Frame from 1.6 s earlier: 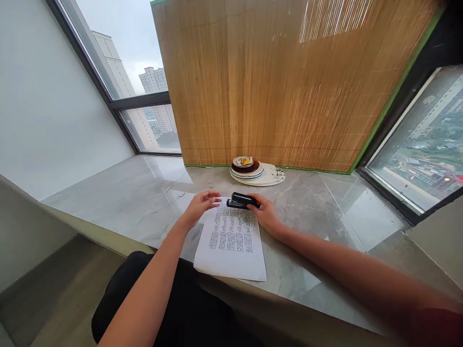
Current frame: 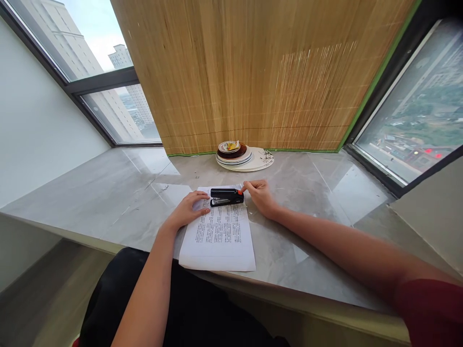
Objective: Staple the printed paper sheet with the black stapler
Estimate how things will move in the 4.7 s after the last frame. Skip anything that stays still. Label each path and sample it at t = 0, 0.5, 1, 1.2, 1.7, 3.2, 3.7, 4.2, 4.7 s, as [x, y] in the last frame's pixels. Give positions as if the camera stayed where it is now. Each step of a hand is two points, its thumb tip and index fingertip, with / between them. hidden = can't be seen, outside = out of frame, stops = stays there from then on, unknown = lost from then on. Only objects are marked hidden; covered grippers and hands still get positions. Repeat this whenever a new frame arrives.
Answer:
left hand: [211, 210]/[211, 199] [211, 210]/[211, 200] [211, 210]/[211, 199] [211, 210]/[211, 199] [204, 196]/[204, 185] [207, 205]/[211, 206] [214, 218]/[216, 215] [208, 212]/[213, 201] [197, 182]/[200, 174]
right hand: [246, 183]/[242, 194] [246, 186]/[251, 196] [244, 186]/[254, 193] [243, 182]/[245, 193] [230, 197]/[228, 192] [228, 199]/[230, 193] [219, 219]/[213, 209] [228, 199]/[226, 197] [258, 181]/[257, 180]

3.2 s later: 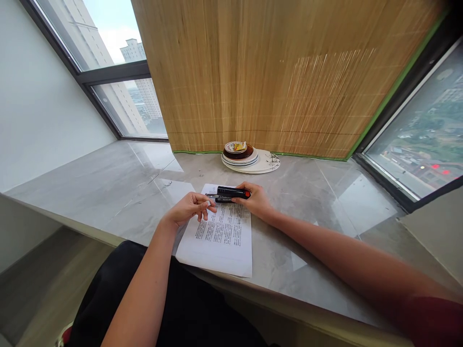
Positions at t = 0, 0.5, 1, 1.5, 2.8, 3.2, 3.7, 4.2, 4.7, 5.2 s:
left hand: [211, 203]/[214, 205] [218, 218]/[220, 215] [212, 211]/[218, 200] [201, 180]/[205, 172] [208, 191]/[208, 187] [213, 198]/[213, 195] [215, 200]/[216, 196] [216, 200]/[218, 196] [213, 199]/[215, 196] [211, 199]/[213, 196]
right hand: [232, 199]/[235, 193] [222, 219]/[217, 209] [233, 200]/[231, 198] [263, 184]/[262, 183] [232, 202]/[227, 192] stops

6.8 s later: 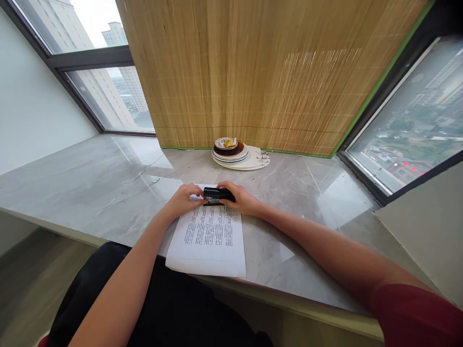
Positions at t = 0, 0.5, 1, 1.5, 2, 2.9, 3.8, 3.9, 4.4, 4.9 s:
black stapler: [218, 196] [219, 196] [219, 196] [219, 196] [219, 196] [274, 208] [260, 215] stops
left hand: [207, 200]/[203, 200] [206, 200]/[203, 200] [206, 200]/[202, 200] [205, 200]/[203, 200] [204, 201]/[203, 201] [230, 237]/[242, 220] [232, 243]/[248, 227] stops
right hand: [222, 201]/[217, 190] [222, 201]/[217, 190] [222, 200]/[217, 190] [222, 201]/[217, 190] [222, 201]/[217, 190] [276, 209]/[268, 194] [266, 218]/[251, 206] [266, 218]/[250, 207] [264, 217]/[247, 208] [269, 223]/[244, 212]

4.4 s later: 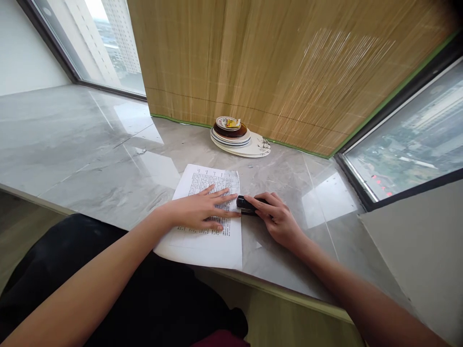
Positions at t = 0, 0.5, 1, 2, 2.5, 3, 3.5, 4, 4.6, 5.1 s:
black stapler: [253, 205] [251, 206] [263, 183] [215, 189] [215, 189] [215, 189] [215, 189] [219, 186] stops
printed paper sheet: [205, 216] [205, 216] [205, 216] [245, 226] [175, 202] [205, 212] [210, 214] stops
left hand: [222, 230]/[242, 217] [222, 229]/[241, 217] [215, 194]/[227, 185] [134, 128]/[152, 140] [90, 117]/[106, 128] [176, 159]/[180, 160] [193, 196]/[200, 180] [196, 200]/[201, 180] [193, 191]/[196, 177] [193, 191]/[196, 177]
right hand: [260, 208]/[244, 196] [262, 213]/[239, 200] [266, 188]/[265, 170] [235, 180]/[239, 168] [172, 166]/[166, 159] [202, 175]/[192, 170] [219, 206]/[223, 190] [229, 191]/[226, 181] [243, 178]/[235, 186] [241, 179]/[249, 195]

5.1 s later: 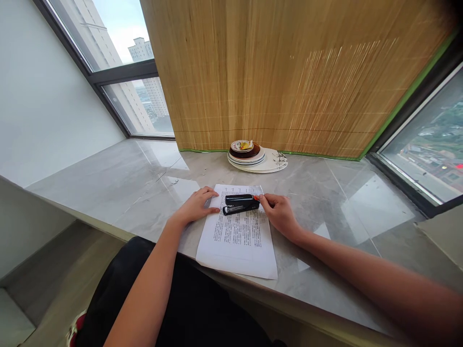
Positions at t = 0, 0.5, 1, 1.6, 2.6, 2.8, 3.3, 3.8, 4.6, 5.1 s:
black stapler: [241, 203] [240, 204] [241, 204] [240, 204] [240, 206] [242, 205] [242, 205] [250, 197] [244, 203] [244, 203]
left hand: [219, 210]/[220, 197] [215, 209]/[220, 198] [211, 184]/[222, 179] [182, 189]/[186, 184] [213, 198]/[218, 196] [215, 201]/[221, 197] [217, 202]/[224, 199] [215, 198]/[221, 195] [230, 206]/[226, 205] [247, 229]/[238, 217]
right hand: [260, 196]/[271, 210] [259, 196]/[267, 209] [258, 194]/[253, 197] [257, 197]/[255, 198] [250, 209]/[246, 201] [253, 208]/[249, 203] [255, 217]/[248, 219] [258, 206]/[256, 204] [248, 208]/[250, 201] [247, 227]/[240, 227]

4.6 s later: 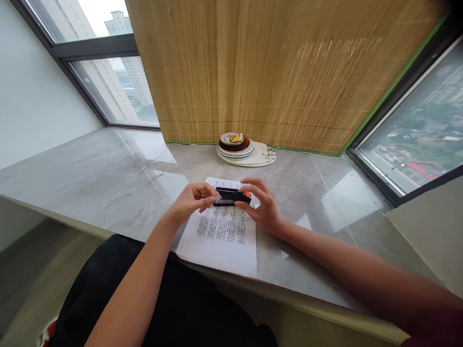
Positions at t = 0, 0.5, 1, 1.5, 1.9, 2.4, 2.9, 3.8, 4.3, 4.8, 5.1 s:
left hand: [218, 200]/[214, 199] [235, 223]/[226, 211] [176, 175]/[177, 175] [188, 174]/[193, 173] [186, 173]/[187, 168] [194, 177]/[198, 174] [208, 188]/[207, 185] [212, 203]/[216, 197] [203, 202]/[208, 202] [203, 200]/[207, 202] [204, 199]/[207, 203]
right hand: [237, 202]/[238, 195] [235, 221]/[228, 221] [271, 173]/[269, 168] [272, 178]/[268, 177] [273, 176]/[269, 175] [255, 185]/[251, 187] [253, 189]/[249, 191] [245, 198]/[237, 186] [243, 203]/[233, 189] stops

